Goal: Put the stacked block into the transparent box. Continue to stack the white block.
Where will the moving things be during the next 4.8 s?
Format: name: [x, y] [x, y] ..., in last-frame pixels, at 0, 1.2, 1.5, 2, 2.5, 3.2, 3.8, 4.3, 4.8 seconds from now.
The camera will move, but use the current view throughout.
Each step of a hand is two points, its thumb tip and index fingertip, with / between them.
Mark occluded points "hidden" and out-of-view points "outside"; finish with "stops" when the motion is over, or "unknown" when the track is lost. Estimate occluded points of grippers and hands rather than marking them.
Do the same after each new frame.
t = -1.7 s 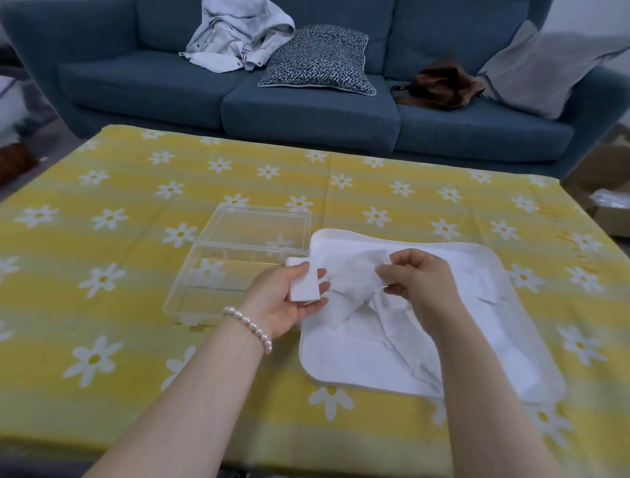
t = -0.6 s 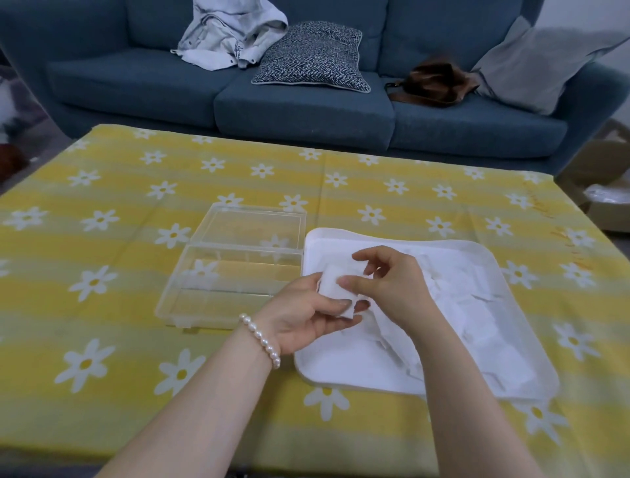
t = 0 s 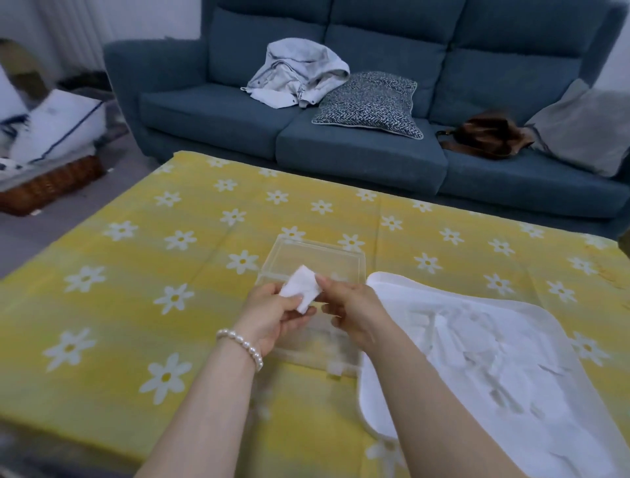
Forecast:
stack of white cotton pads: [301, 287] [268, 296] stops
left hand: [302, 299]/[303, 291] [246, 303]/[257, 294] [245, 306]/[255, 303] [270, 286]/[282, 270] [376, 336]/[389, 334] [373, 327]/[392, 327] [385, 335]/[401, 335] [430, 375]/[431, 360] [425, 356]/[434, 354]
right hand: [311, 282]/[312, 292] [286, 296]/[288, 290] [267, 301]/[283, 295] [340, 299]/[335, 293] [469, 363]/[464, 352] [420, 338]/[409, 322] [482, 340]/[467, 325] [447, 340]/[478, 331] [494, 347]/[493, 356]

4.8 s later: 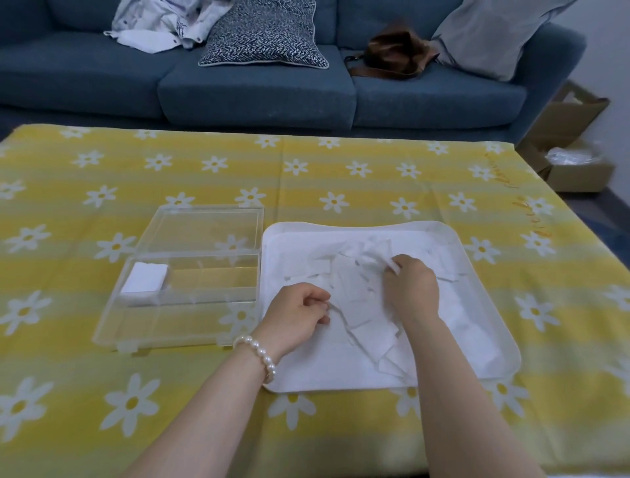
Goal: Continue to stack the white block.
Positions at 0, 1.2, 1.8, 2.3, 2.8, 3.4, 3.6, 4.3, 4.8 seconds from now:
stack of white cotton pads: [386, 262] [328, 299] [338, 275] [339, 287] [313, 308] [290, 296] [300, 299] [296, 300] [293, 301]
left hand: [320, 301]/[330, 296] [299, 245]/[369, 287] [337, 295]/[345, 295] [329, 311]/[353, 303] [327, 260]/[345, 275] [301, 271]/[307, 261] [298, 250]/[314, 266] [303, 267]/[314, 268] [298, 270]/[310, 269]
right hand: [393, 273]/[391, 281] [326, 276]/[336, 282] [345, 266]/[355, 265] [343, 276]/[346, 273] [315, 276]/[320, 264] [376, 282]/[374, 288] [362, 266]/[352, 263] [339, 281]/[345, 248] [372, 264]/[368, 249]

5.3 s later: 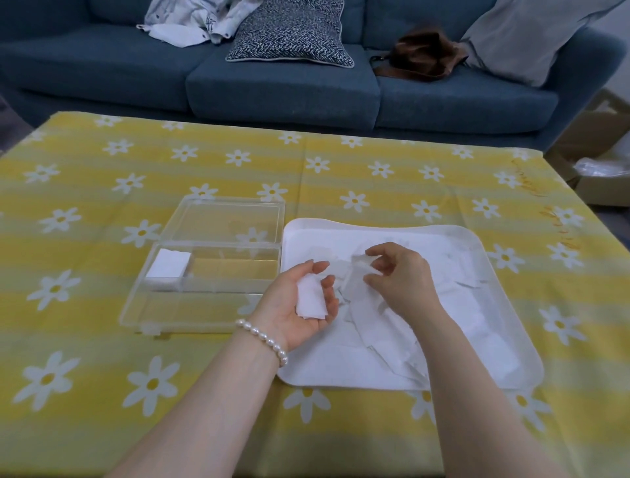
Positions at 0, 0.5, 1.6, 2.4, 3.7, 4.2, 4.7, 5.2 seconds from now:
stack of white cotton pads: [311, 297] [336, 301] [332, 299] [327, 303] [335, 314] [345, 307] [357, 272] [359, 272]
left hand: [317, 262]/[330, 268] [338, 255]/[371, 278] [309, 239]/[369, 274] [300, 235]/[365, 276] [314, 240]/[373, 305] [337, 248]/[382, 306] [347, 257]/[375, 272] [349, 256]/[376, 275]
right hand: [371, 276]/[364, 252] [344, 281]/[346, 273] [317, 324]/[314, 255] [314, 331]/[303, 250] [360, 279]/[346, 269] [357, 299]/[360, 271] [376, 284]/[350, 233] [383, 269]/[358, 235]

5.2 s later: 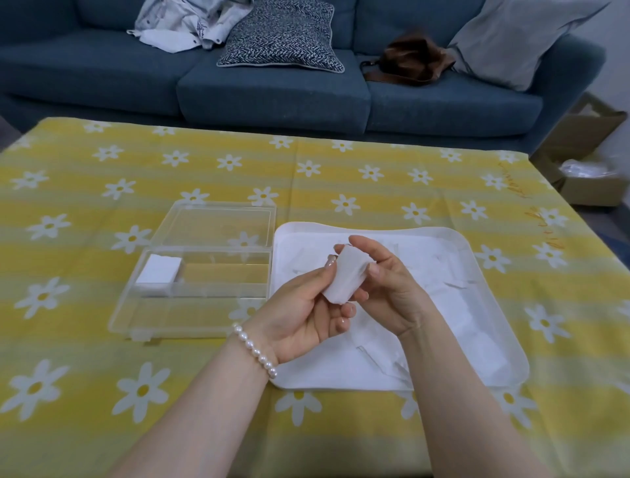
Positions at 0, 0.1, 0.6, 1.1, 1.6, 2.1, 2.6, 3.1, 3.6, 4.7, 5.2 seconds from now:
stack of white cotton pads: [346, 275] [347, 273] [350, 273] [350, 287] [349, 277] [348, 278] [336, 289] [331, 292] [328, 295] [289, 275] [307, 284]
left hand: [336, 259]/[364, 277] [336, 259]/[363, 276] [349, 275]/[365, 276] [357, 301]/[354, 291] [354, 310]/[361, 298] [352, 303]/[373, 290] [344, 291]/[359, 289] [322, 260]/[363, 273] [321, 261]/[357, 272] [292, 251]/[305, 249] [311, 260]/[324, 260]
right hand: [369, 271]/[345, 238] [369, 267]/[342, 229] [372, 259]/[342, 230] [333, 266]/[373, 236] [332, 265]/[363, 235] [333, 261]/[356, 237] [320, 314]/[328, 237] [317, 311]/[319, 255] [315, 319]/[313, 253] [344, 255]/[353, 236] [380, 235]/[377, 234]

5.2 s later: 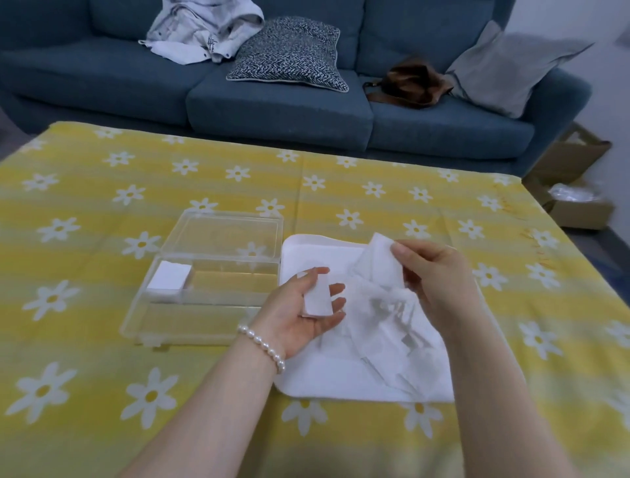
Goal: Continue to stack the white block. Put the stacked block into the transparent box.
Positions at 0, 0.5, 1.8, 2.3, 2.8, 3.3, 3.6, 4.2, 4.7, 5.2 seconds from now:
stack of white cotton pads: [317, 295] [334, 305] [335, 292] [328, 282] [323, 282] [311, 285] [272, 284] [197, 270] [198, 282] [200, 280]
left hand: [321, 271]/[334, 273] [334, 268]/[363, 282] [316, 255]/[344, 262] [301, 251]/[336, 255] [299, 251]/[332, 251] [322, 269]/[339, 268] [287, 272]/[288, 266] [146, 243]/[147, 240] [154, 244]/[156, 240] [258, 260]/[261, 252]
right hand: [388, 250]/[386, 249] [363, 279]/[367, 282] [350, 287]/[366, 308] [337, 281]/[339, 298] [336, 280]/[337, 294] [331, 283]/[351, 282] [277, 291]/[289, 282] [212, 280]/[216, 272] [208, 284]/[220, 280] [312, 276]/[311, 283]

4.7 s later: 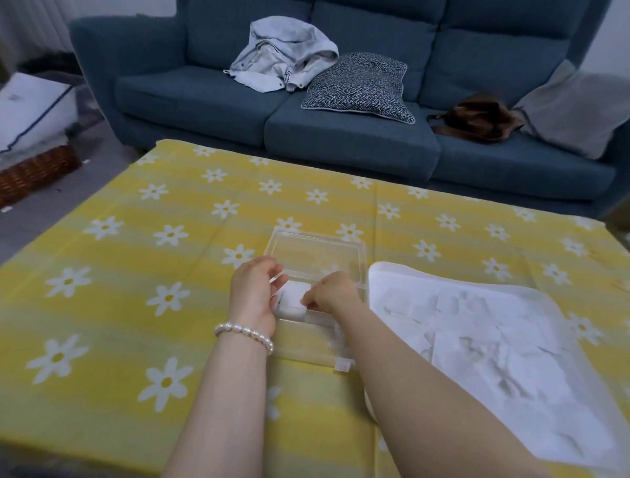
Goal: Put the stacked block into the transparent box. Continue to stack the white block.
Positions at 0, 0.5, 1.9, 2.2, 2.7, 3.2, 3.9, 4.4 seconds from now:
stack of white cotton pads: hidden hidden [470, 340] [458, 355] [455, 338] [401, 322] [429, 337] [435, 342]
left hand: [271, 261]/[274, 257] [365, 286]/[371, 279] [444, 301]/[440, 310] [450, 313]/[472, 323] [448, 287]/[485, 316] [418, 293]/[411, 293] [431, 287]/[453, 306] [448, 310]/[450, 313]
right hand: [300, 301]/[314, 299] [414, 308]/[415, 315] [472, 341]/[490, 340] [453, 345]/[468, 340] [456, 339]/[475, 333] [428, 386]/[425, 358] [462, 321]/[467, 324] [462, 316]/[475, 334]

